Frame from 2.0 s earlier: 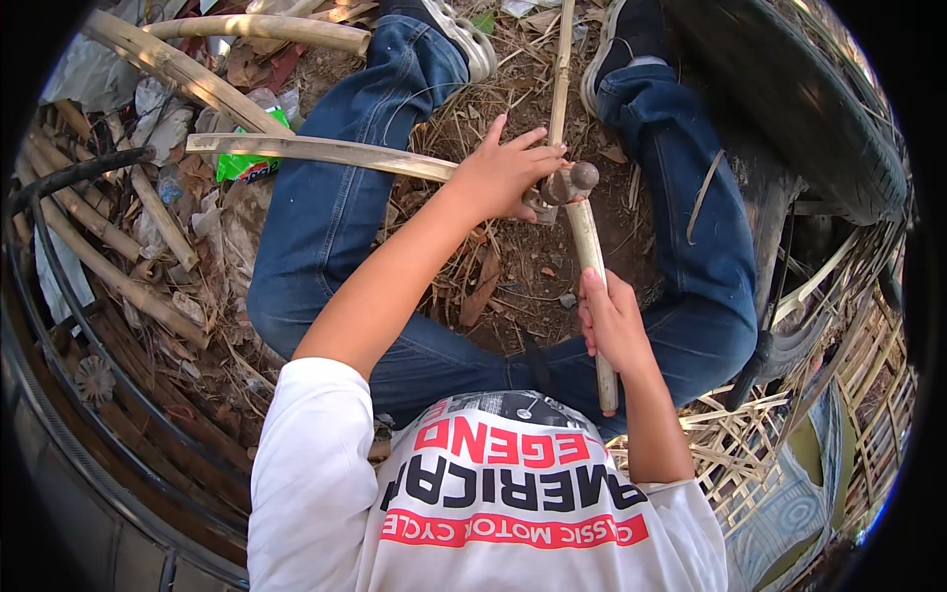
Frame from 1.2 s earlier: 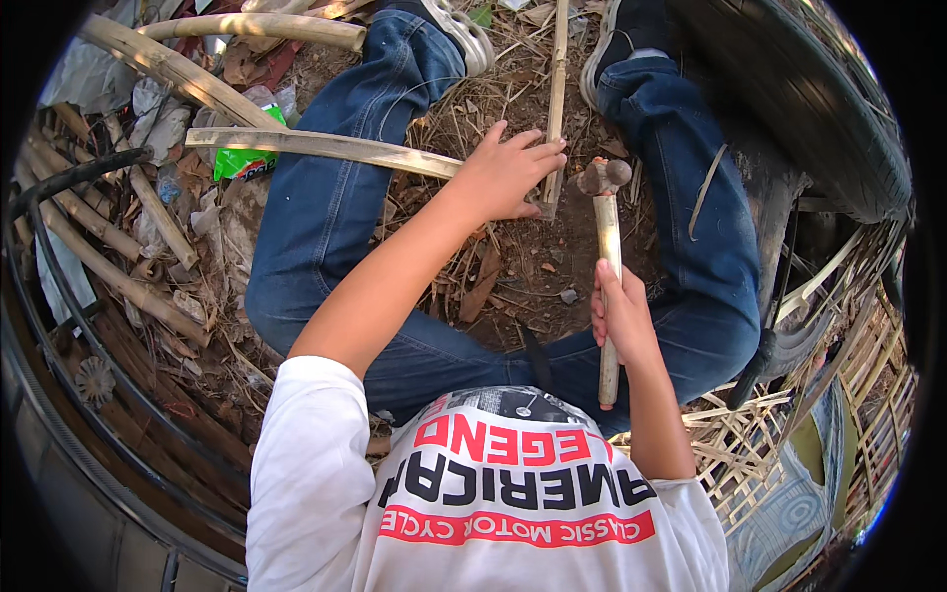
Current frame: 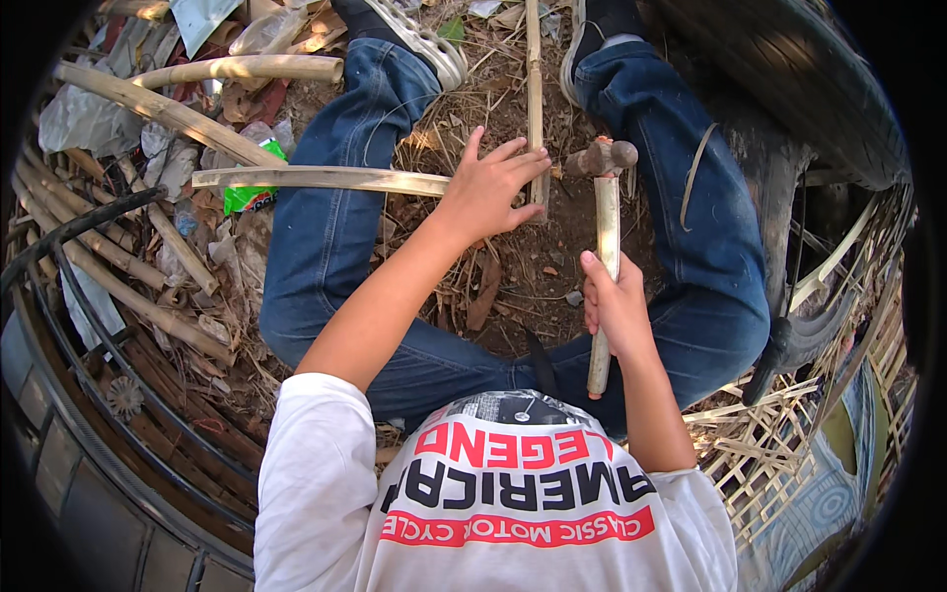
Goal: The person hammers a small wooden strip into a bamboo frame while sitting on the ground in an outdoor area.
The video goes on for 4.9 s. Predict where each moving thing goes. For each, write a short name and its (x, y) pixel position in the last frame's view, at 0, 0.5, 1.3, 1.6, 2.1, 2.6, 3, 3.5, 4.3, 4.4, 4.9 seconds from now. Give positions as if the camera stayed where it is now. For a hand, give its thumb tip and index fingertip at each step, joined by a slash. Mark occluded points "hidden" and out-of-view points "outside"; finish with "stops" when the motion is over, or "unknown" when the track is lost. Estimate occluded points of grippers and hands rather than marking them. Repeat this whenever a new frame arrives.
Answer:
hammer with pale wooden handle: hidden (589, 250) (614, 241) (597, 253) (608, 252) (600, 264) (596, 265) (596, 269) (588, 267) stops
left hand: (538, 209)/(546, 161) (541, 212)/(550, 136) (538, 210)/(542, 163) (540, 209)/(532, 188) (536, 211)/(529, 196) (536, 211)/(525, 198) (532, 217)/(525, 202) (530, 217)/(527, 206) (520, 224)/(544, 175) (520, 222)/(544, 173) (526, 228)/(546, 175)

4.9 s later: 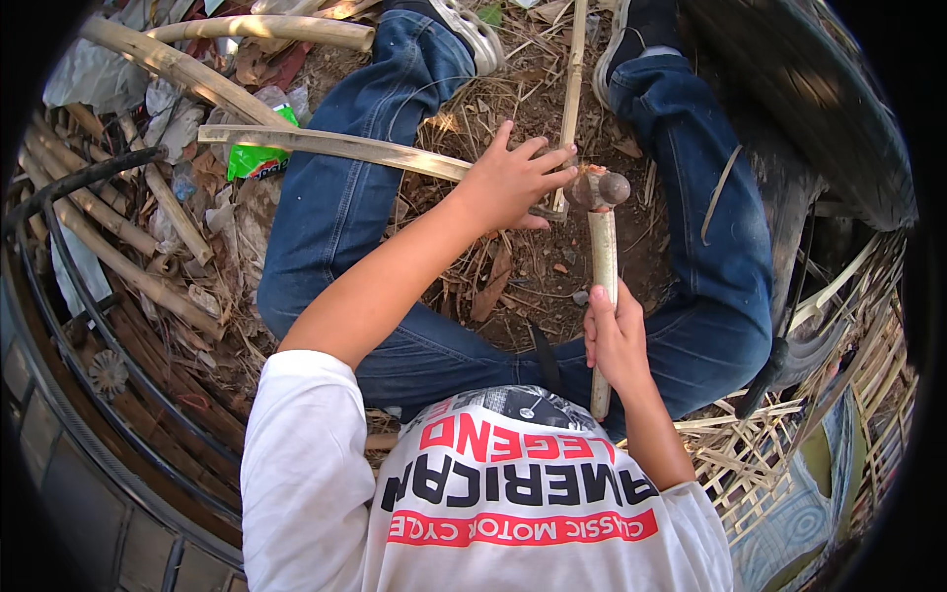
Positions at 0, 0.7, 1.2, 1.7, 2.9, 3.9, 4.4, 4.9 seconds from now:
hammer with pale wooden handle: (604, 266) (614, 250) (583, 200) (583, 201) (608, 201) (607, 199) (602, 202) (597, 206)
wide flat bamboo slat: (373, 151) (386, 152) (386, 152) (386, 152) (385, 146) (392, 152) (403, 124) (427, 82)
narrow bamboo strip: (573, 89) (573, 89) (573, 89) (573, 89) (584, 60) (586, 62) (584, 68) (580, 69)
left hand: (543, 222)/(569, 172) (491, 136)/(472, 67) unknown
right hand: (598, 283)/(590, 303) (583, 260)/(589, 259) (560, 211)/(574, 206) (561, 222)/(567, 196) (578, 198)/(595, 196) (576, 197)/(593, 191) (569, 205)/(587, 209) (566, 207)/(579, 210)

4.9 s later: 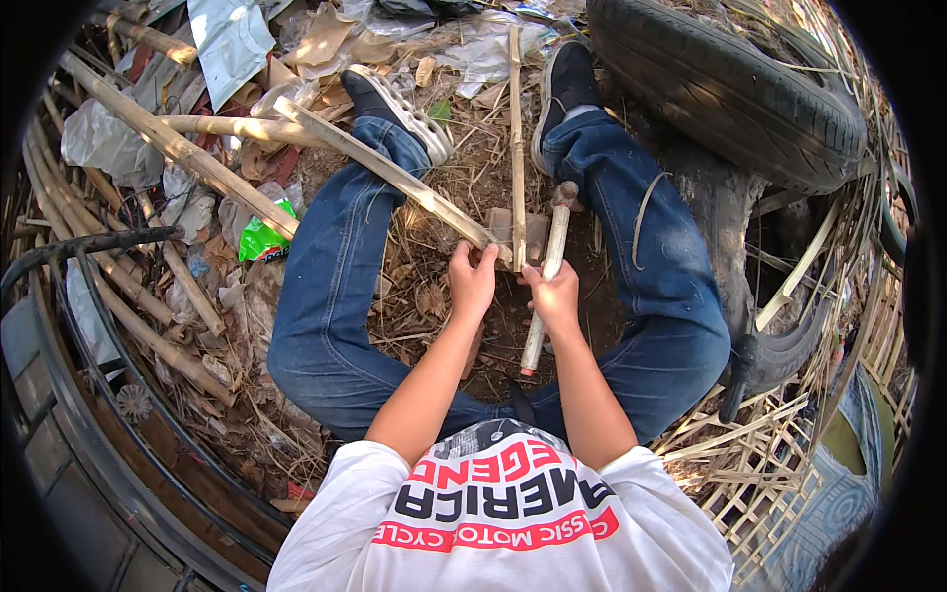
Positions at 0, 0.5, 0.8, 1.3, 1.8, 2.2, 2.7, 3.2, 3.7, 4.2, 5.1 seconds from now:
wide flat bamboo slat: (397, 176) (422, 150) (431, 142) (430, 139) (429, 142) (446, 153) (440, 147) (450, 141) (412, 137) (384, 214) (381, 209)
left hand: (492, 242)/(487, 246) (486, 230)/(486, 235) (482, 209)/(486, 222) (481, 205)/(487, 203) (480, 206)/(487, 204) (480, 205)/(490, 208) (477, 202)/(485, 200) (479, 200)/(487, 199) (473, 213)/(477, 215) (469, 244)/(462, 243) (457, 233)/(453, 234)

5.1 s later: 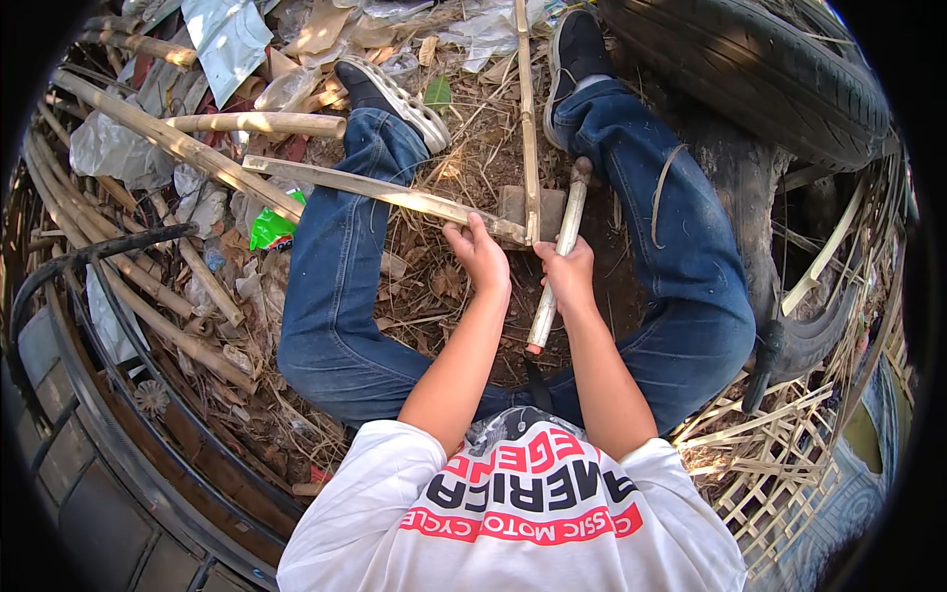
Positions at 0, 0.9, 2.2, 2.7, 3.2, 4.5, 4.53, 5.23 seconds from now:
hammer with pale wooden handle: (565, 243) (564, 242) (564, 242) (590, 270) (562, 286) (572, 294) (565, 295) (586, 288)
wide flat bamboo slat: (389, 192) (388, 199) (377, 233) stops
left hand: (469, 212)/(465, 213) (491, 241)/(489, 217) (540, 218)/(513, 164) (546, 220)/(524, 172) (545, 217)/(527, 175) (551, 215)/(534, 179) (551, 215)/(534, 179) (544, 213)/(521, 170)
right hand: (538, 241)/(550, 244) (539, 241)/(553, 245) (536, 237)/(553, 240) (577, 278)/(574, 298) (554, 302)/(552, 316) (570, 313)/(559, 316) (568, 312)/(560, 319) (581, 300)/(577, 318)

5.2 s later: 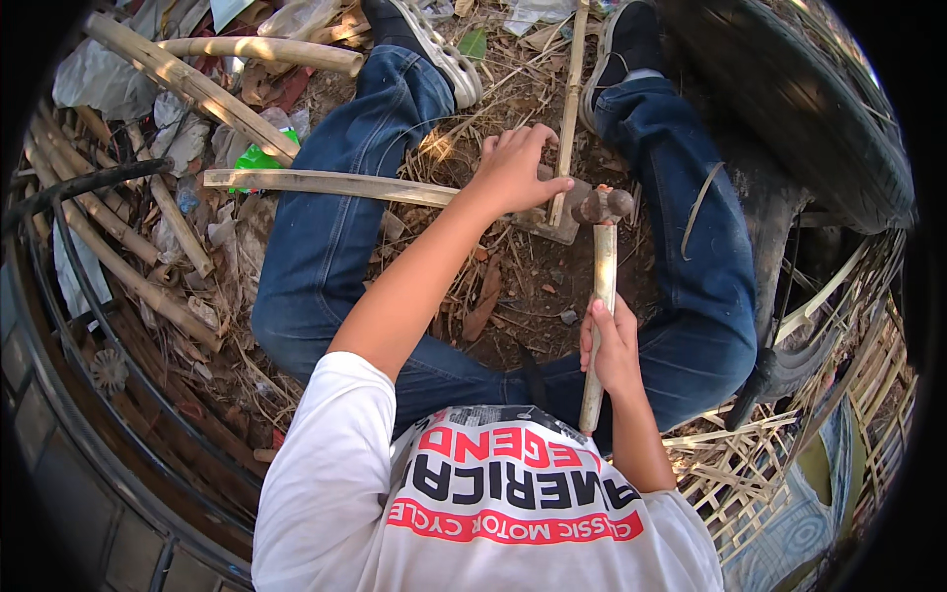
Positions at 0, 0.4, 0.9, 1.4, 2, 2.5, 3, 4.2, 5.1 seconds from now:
hammer with pale wooden handle: (604, 284) (612, 283) (611, 285) (611, 286) (610, 288) (608, 285) (596, 282) (577, 286) (635, 294)
left hand: (567, 196)/(550, 146) (541, 235)/(554, 208) (542, 232)/(552, 215) (550, 230)/(550, 214) (547, 229)/(549, 214) (566, 178)/(557, 137) (576, 184)/(554, 134) (579, 188)/(560, 158) (580, 180)/(562, 153)

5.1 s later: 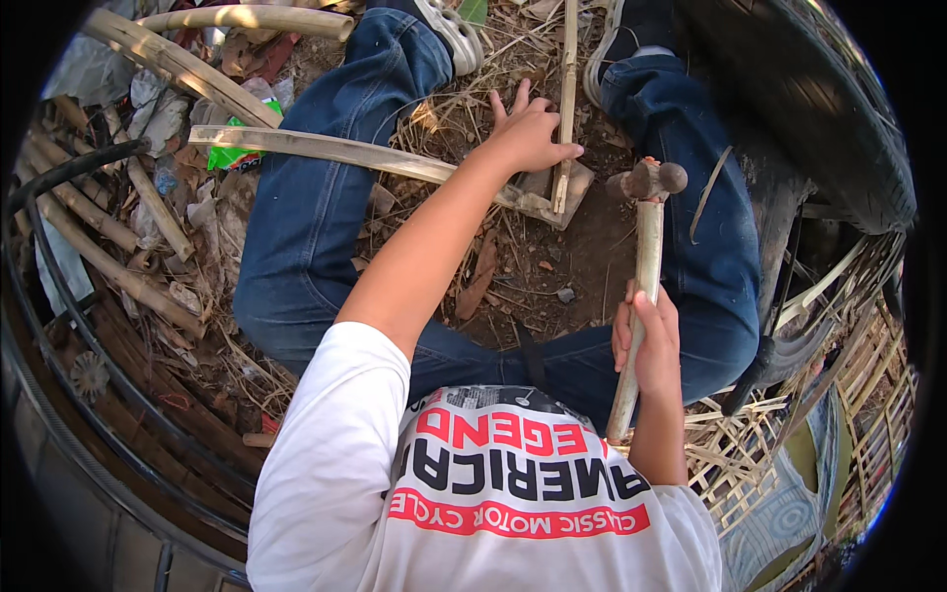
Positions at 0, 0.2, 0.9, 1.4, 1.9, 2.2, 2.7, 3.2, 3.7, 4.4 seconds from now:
hammer with pale wooden handle: (647, 278) (651, 297) (693, 290) (697, 286) (646, 256) (802, 435) stops
wide flat bamboo slat: (373, 157) (373, 157) (394, 156) (373, 191) (316, 314) (327, 325) (294, 312) (90, 407) (102, 296) (260, 278)
narrow bamboo strip: (568, 89) (568, 79) (567, 69) (584, 44) (538, 53) (567, 49) (629, 73) outside (676, 19) (682, 136)
left hand: (580, 154)/(561, 125) (582, 139)/(562, 124) (494, 201)/(494, 161) (494, 194)/(469, 165) (446, 238)/(406, 227) (481, 246)/(425, 238) (624, 362)/(492, 237) (128, 453)/(82, 455) (341, 377)/(338, 363) (370, 324)/(371, 314)
right hand: (638, 287)/(624, 297) (633, 306)/(623, 313) (609, 285)/(611, 289) (591, 255)/(593, 256) (578, 232)/(593, 221) (576, 180)/(597, 131) (618, 23)/(665, 74) outside (650, 198)/(674, 170) (676, 290)/(678, 253)

